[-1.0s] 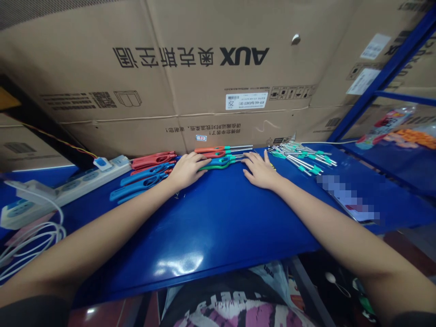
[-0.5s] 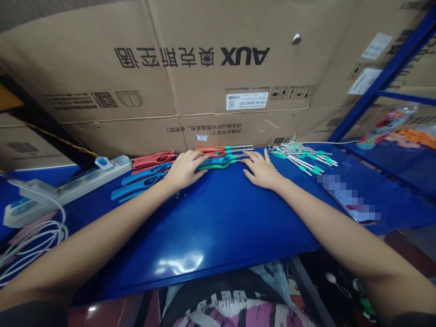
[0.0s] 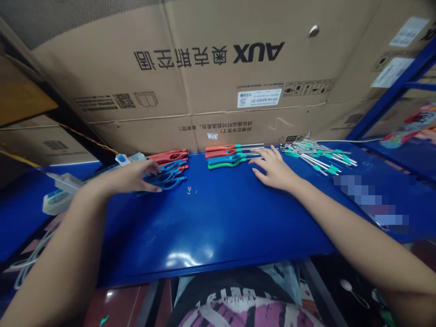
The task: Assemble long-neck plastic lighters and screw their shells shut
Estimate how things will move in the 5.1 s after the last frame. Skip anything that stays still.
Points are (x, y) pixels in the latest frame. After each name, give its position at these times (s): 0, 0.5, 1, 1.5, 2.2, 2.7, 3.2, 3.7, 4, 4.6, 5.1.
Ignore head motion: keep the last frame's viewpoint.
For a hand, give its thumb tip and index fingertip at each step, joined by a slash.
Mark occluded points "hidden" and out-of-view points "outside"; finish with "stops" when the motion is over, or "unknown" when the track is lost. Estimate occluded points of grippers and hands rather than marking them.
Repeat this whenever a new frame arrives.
blue lighter shell half (base): (166, 185) (160, 186) (226, 204) (224, 196) (234, 209) (235, 207) (232, 205) (225, 202) (222, 200) (225, 199) (226, 199)
blue lighter shell half (cover): (166, 183) (160, 183) (226, 200) (235, 190) (226, 186) stops
metal lighter neck tube with wires and green tip: hidden hidden hidden hidden hidden hidden (314, 143) (247, 168) (248, 179) (252, 194) (254, 190)
left hand: (160, 187)/(159, 172) (158, 182)/(158, 173) (224, 212)/(231, 198) (219, 202)/(222, 186) (227, 223)/(233, 202) (225, 219)/(227, 205) (221, 212)/(223, 204) (213, 210)/(217, 203) (220, 207)/(221, 192) (220, 203)/(222, 190) (218, 201)/(223, 192)
right hand: (254, 169)/(250, 165) (253, 171)/(249, 168) (239, 209)/(246, 204) (248, 181)/(253, 184) (282, 152)/(282, 154) (307, 156)/(305, 152) (306, 144)/(305, 141) (257, 174)/(242, 166) (252, 182)/(237, 177) (250, 197)/(244, 198) (251, 194)/(245, 194)

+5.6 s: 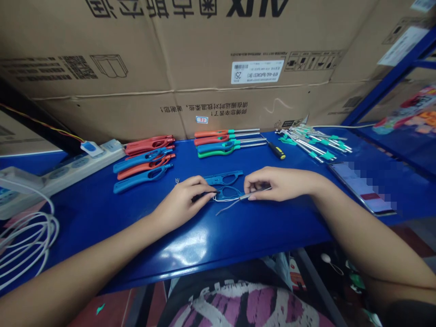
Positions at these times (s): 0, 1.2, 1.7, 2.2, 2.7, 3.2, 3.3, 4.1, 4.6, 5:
metal lighter neck tube with wires and green tip: (255, 193) (254, 187) (254, 186) (249, 189) (241, 194) (242, 195) (242, 195) (239, 199) (252, 176) (254, 188)
left hand: (214, 194)/(218, 193) (214, 193)/(218, 191) (215, 191)/(217, 188) (223, 199)/(224, 185) (222, 200)/(224, 195) (225, 200)/(225, 199) (226, 201)/(224, 200) (227, 205)/(226, 203) (214, 185)/(217, 183) (215, 191)/(220, 189)
right hand: (251, 200)/(251, 199) (252, 188)/(252, 192) (253, 189)/(252, 191) (245, 191)/(245, 193) (238, 198)/(236, 199) (237, 198)/(236, 199) (236, 199)/(235, 199) (226, 205)/(234, 208) (242, 183)/(247, 184) (244, 196)/(249, 196)

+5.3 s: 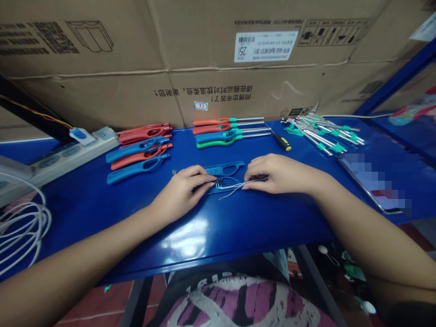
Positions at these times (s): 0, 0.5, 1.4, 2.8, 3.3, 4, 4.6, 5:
right hand: (245, 188)/(247, 188) (250, 182)/(244, 185) (256, 184)/(258, 192) (241, 186)/(232, 191) (236, 194)/(233, 194) (235, 188)/(235, 187) (233, 189)/(230, 191) (232, 189)/(229, 190)

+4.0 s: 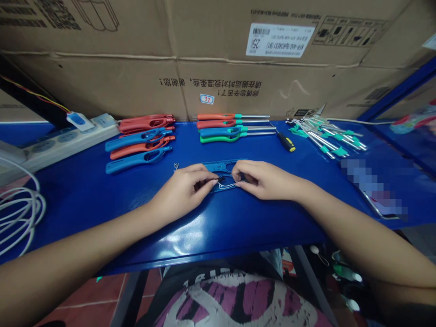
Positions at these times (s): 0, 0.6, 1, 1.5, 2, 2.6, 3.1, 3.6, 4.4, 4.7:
metal lighter neck tube with wires and green tip: hidden (260, 179) (260, 178) (260, 177) (261, 177) (267, 180) (264, 180) (253, 183) stops
left hand: (217, 182)/(221, 181) (216, 181)/(221, 180) (214, 182)/(220, 181) (214, 185)/(219, 183) (211, 194)/(220, 180) (220, 193)/(228, 180) (218, 194)/(225, 184) (214, 195)/(231, 189) (212, 198)/(227, 189) (213, 198)/(228, 189)
right hand: (238, 185)/(238, 184) (236, 186)/(233, 188) (235, 186)/(231, 187) (235, 185)/(233, 187) (232, 187)/(235, 188) (236, 181)/(235, 186) (240, 194)/(234, 189) (240, 190)/(244, 191) stops

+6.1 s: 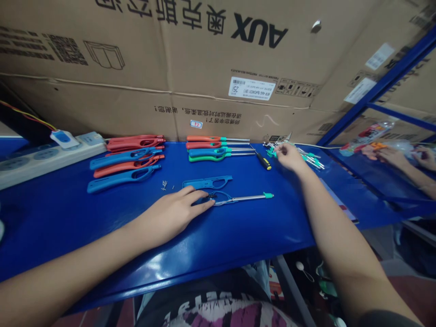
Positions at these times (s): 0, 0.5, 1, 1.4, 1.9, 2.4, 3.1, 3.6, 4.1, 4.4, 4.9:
small green plastic trigger: (280, 151) (250, 175) (227, 183) (216, 197) stops
left hand: (194, 210)/(214, 203) (196, 210)/(214, 205) (197, 210)/(215, 205) (197, 211)/(215, 206) (197, 211)/(215, 206) (201, 209)/(211, 198) (200, 209)/(210, 200) (204, 210)/(212, 196) stops
right hand: (274, 152)/(273, 151) (249, 169)/(247, 166) (234, 186)/(235, 187) (225, 198)/(224, 200) (223, 200)/(223, 201) (221, 200)/(222, 204) (220, 199)/(224, 203) (221, 202)/(221, 201) (223, 202)/(223, 205) (223, 203)/(224, 199) (222, 204)/(222, 199)

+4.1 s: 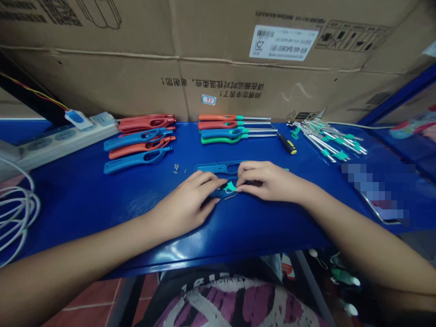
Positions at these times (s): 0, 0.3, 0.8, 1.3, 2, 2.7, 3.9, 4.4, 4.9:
small piezo igniter: hidden hidden hidden hidden hidden (323, 132) (216, 168) (221, 178) (222, 181)
left hand: (218, 198)/(230, 184) (218, 199)/(231, 185) (218, 198)/(229, 187) (220, 196)/(228, 190) (210, 196)/(226, 187) (212, 196)/(226, 185) (217, 174)/(223, 178) (217, 180)/(226, 183) (219, 182)/(220, 193)
right hand: (238, 189)/(238, 192) (239, 190)/(239, 186) (238, 191)/(238, 185) (235, 188)/(235, 187) (312, 135)/(313, 133) (317, 133)/(315, 133) (231, 192)/(230, 193) (228, 184)/(235, 181) (230, 183)/(233, 183)

